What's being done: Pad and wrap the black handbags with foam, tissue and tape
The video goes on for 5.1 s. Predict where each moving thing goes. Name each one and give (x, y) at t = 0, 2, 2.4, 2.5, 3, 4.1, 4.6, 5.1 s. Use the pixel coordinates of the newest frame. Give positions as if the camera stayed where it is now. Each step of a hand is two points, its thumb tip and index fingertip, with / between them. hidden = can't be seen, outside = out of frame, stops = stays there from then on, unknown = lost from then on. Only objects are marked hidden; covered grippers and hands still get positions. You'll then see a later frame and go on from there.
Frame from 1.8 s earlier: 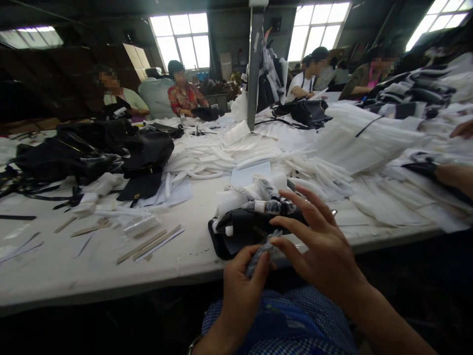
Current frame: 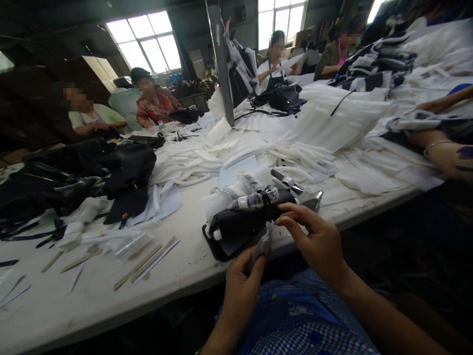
black handbag with foam and tissue-wrapped handles: (248, 217) (210, 241) (228, 240) (232, 240) (230, 241) hidden hidden (233, 225)
left hand: (266, 255)/(267, 245) (246, 246)/(239, 217) (202, 260)/(207, 238) (201, 269)/(205, 243) (202, 268)/(183, 223) unknown

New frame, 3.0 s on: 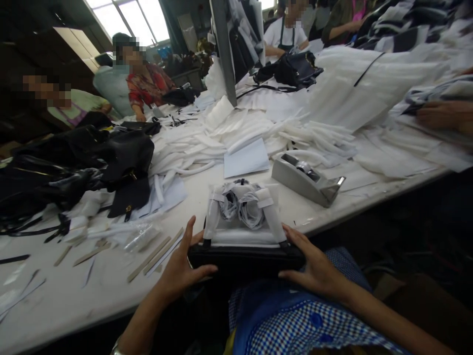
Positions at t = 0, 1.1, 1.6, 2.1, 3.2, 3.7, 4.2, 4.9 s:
black handbag with foam and tissue-wrapped handles: (244, 235) hidden hidden (243, 216) (247, 210) (247, 212) (249, 217) (248, 217)

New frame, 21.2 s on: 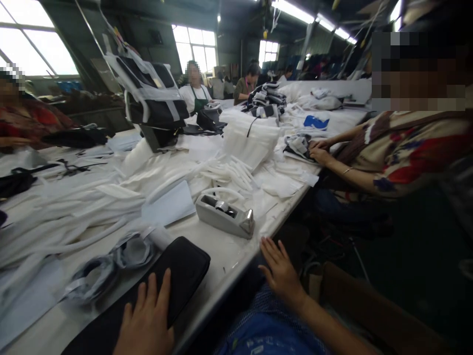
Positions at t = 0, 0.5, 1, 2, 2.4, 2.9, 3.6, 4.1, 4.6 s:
black handbag with foam and tissue-wrapped handles: (140, 294) (144, 289) (147, 284) (134, 293) (133, 289) (124, 279) (102, 282) (81, 286) (82, 285)
thin translucent white foam strip: (263, 232) (262, 219) (258, 248) (232, 261) (177, 313) (164, 322) (158, 317) (166, 330) (164, 345)
right hand: (261, 261)/(259, 241) (258, 233)/(257, 234) (240, 273)/(238, 277) (218, 306)/(208, 304) (187, 313)/(180, 306) (169, 317)/(163, 298) (145, 284)/(155, 289) (151, 303)/(162, 302) outside/(146, 309)

